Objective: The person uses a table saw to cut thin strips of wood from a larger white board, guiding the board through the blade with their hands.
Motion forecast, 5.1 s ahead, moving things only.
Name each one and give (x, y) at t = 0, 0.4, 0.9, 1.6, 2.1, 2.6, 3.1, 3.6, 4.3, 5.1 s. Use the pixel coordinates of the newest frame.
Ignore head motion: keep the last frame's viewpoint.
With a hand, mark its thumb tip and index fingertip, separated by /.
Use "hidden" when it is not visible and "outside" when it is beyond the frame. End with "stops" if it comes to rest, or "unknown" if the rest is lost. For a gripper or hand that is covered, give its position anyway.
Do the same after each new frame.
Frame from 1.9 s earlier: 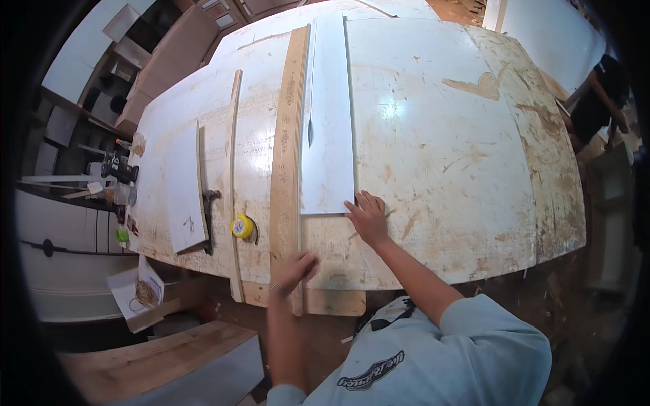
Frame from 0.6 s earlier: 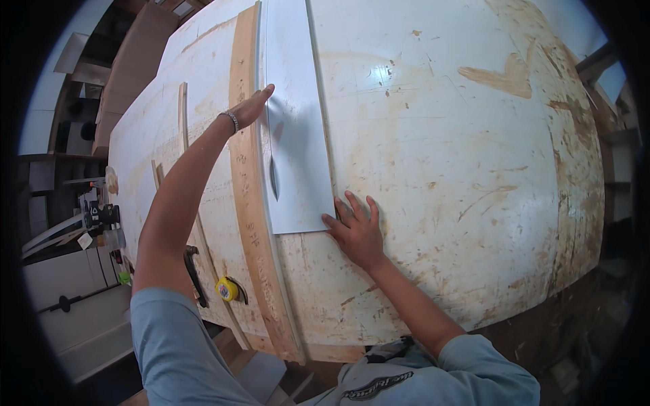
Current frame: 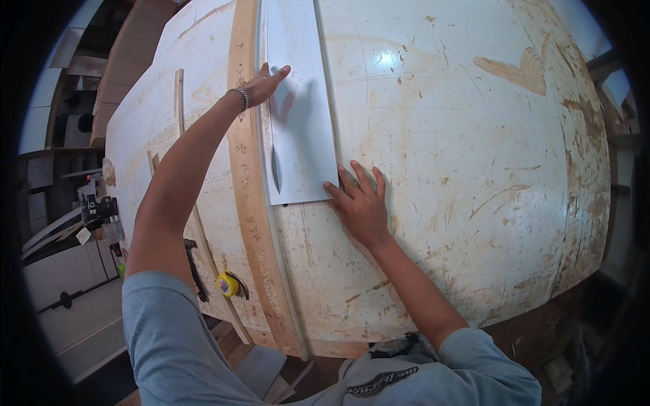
wide white board: (300, 91) (299, 89) (298, 87) (404, 55) (391, 56) (395, 55) (394, 54) (385, 38) (373, 19) (464, 178)
thin white strip: hidden hidden (263, 111) (271, 104) (250, 80) (255, 75) (258, 62) (242, 51) (141, 169) (190, 225)
left hand: (290, 71)/(271, 69) (295, 71)/(267, 62) (297, 69)/(266, 58) (274, 76)/(276, 47) (266, 45)/(268, 18) (267, 43)/(267, 25) (267, 75)/(272, 32) (249, 63)/(257, 42) (152, 263)/(137, 249) (227, 303)/(222, 298)
right hand: (334, 202)/(329, 186) (332, 198)/(329, 181) (331, 191)/(327, 175) (447, 115)/(453, 95) (434, 119)/(448, 93) stops

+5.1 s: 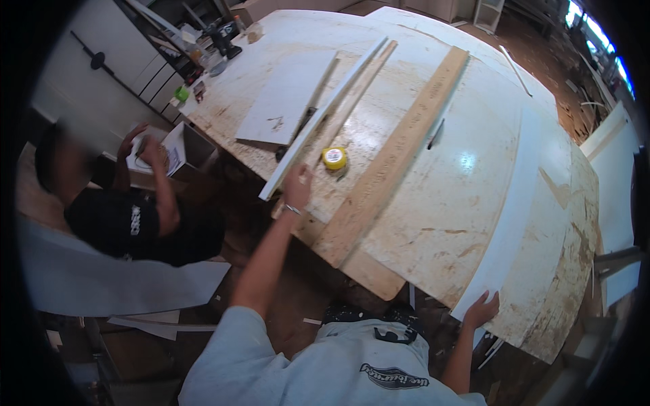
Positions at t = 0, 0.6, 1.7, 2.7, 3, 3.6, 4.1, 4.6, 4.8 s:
wide white board: (513, 208) (517, 255) (338, 360) (317, 359) (321, 343) (317, 324) (324, 316) (329, 319) (333, 314)
left hand: (311, 172)/(305, 167) (410, 350)/(414, 323) (246, 382)/(252, 376) (235, 371)/(240, 364) (229, 372)/(236, 366) (237, 377)/(245, 375) (230, 380)/(240, 373) (232, 394)/(242, 385) (236, 389)/(246, 383)
right hand: (488, 292)/(498, 293) (461, 321)/(454, 324) (419, 328)/(412, 329) (393, 343)/(393, 333) (403, 307)/(397, 298) (353, 314)/(358, 305) (375, 301)/(388, 293) (385, 280)/(408, 266) (388, 263)/(412, 248)

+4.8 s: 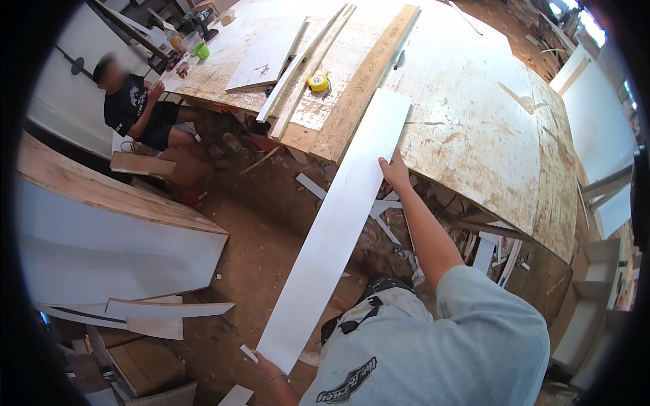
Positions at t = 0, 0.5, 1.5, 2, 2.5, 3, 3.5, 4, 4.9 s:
wide white board: (340, 223) (315, 297) (342, 201) (353, 171) (362, 156) (359, 157) (369, 144) (381, 114) (394, 96)
left hand: (252, 352)/(261, 345) (251, 391)/(260, 385) (254, 333)/(264, 328) (262, 313)/(272, 311) (266, 303)/(277, 299) (282, 293)/(285, 293) (290, 278)/(293, 279) (313, 230)/(315, 231) (344, 180)/(341, 181)
right hand: (381, 159)/(399, 146) (337, 271)/(353, 255) (383, 155)/(395, 140) (389, 134)/(401, 124) (393, 123)/(403, 114) (390, 131)/(401, 119) (385, 152)/(396, 143) (399, 113)/(406, 107) (391, 135)/(403, 124)

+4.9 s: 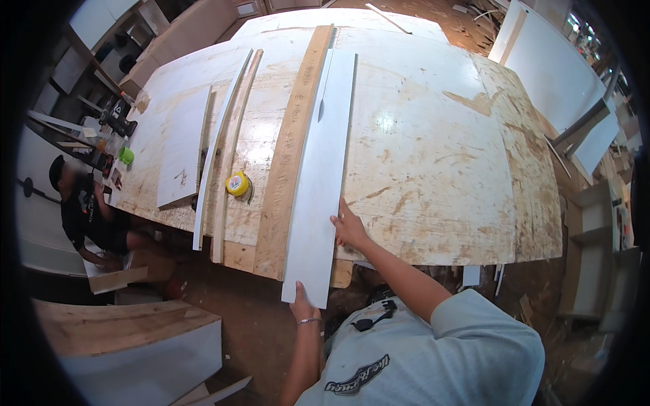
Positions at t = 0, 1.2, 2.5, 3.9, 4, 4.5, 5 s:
wide white board: (325, 167) (328, 140) (333, 108) (344, 82) (341, 82) (342, 78) (339, 77)
left hand: (299, 282)/(298, 278) (312, 250)/(320, 261) (318, 203)/(323, 210) (253, 64)/(256, 69) (288, 53)/(290, 57) (334, 70)/(327, 72) (338, 73)/(328, 70)
right hand: (333, 220)/(345, 198) (331, 240)/(343, 214) (336, 208)/(338, 197) (340, 162)/(343, 152) (337, 160)/(340, 150) (340, 150)/(344, 140) (341, 139)/(344, 131)

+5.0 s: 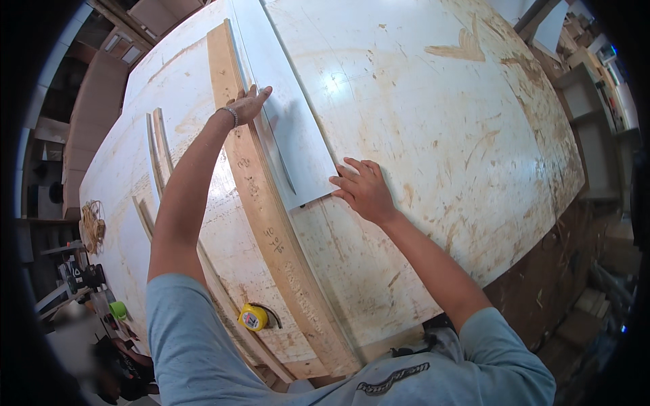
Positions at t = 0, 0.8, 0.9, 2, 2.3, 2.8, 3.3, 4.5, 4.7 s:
wide white board: (281, 96) (287, 87) (283, 86) (356, 45) (356, 49) (354, 45) (348, 43) (425, 124) (453, 200)
thin white strip: hidden (260, 110) (257, 111) (242, 84) (244, 80) (244, 66) (254, 68) (186, 280) (199, 292)
left hand: (275, 91)/(257, 87) (268, 88)/(256, 81) (265, 90)/(254, 83) (248, 76)/(249, 70) (258, 77)/(249, 57) (244, 68)/(243, 57) (271, 77)/(249, 57) (230, 339)/(212, 334) (364, 356)/(333, 340)
right hand: (337, 193)/(335, 180) (333, 180)/(333, 167) (333, 178)/(332, 165) (398, 112)/(407, 85) (397, 111)/(405, 83) (397, 111)/(406, 83) (397, 110)/(406, 82) (457, 258)/(472, 227) (478, 298)/(446, 281)

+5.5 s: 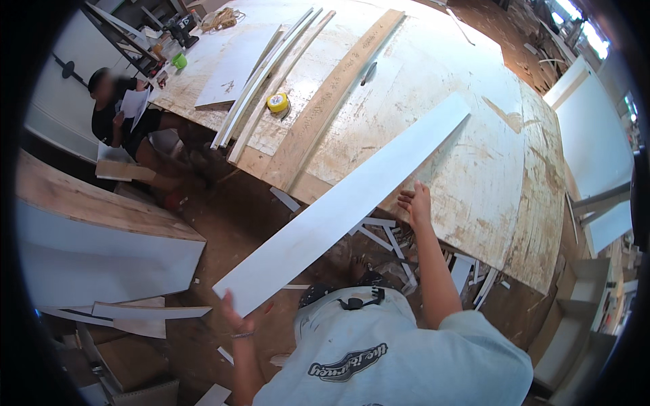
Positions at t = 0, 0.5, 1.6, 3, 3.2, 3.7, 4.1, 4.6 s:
wide white board: (350, 201) (311, 232) (315, 176) (335, 141) (340, 133) (342, 132) (345, 129) (354, 109)
left hand: (227, 291)/(235, 280) (221, 348)/(221, 345) (229, 315)/(236, 327) (264, 264)/(264, 266) (271, 245)/(273, 246) (280, 250)/(285, 262) (281, 248)/(285, 262) (298, 217)/(302, 229)
right hand: (416, 182)/(412, 184) (341, 199)/(359, 183) (340, 160)/(354, 147) (333, 170)/(350, 156) (343, 153)/(359, 140) (349, 141)/(363, 130) (315, 203)/(337, 183) (334, 170)/(352, 153)

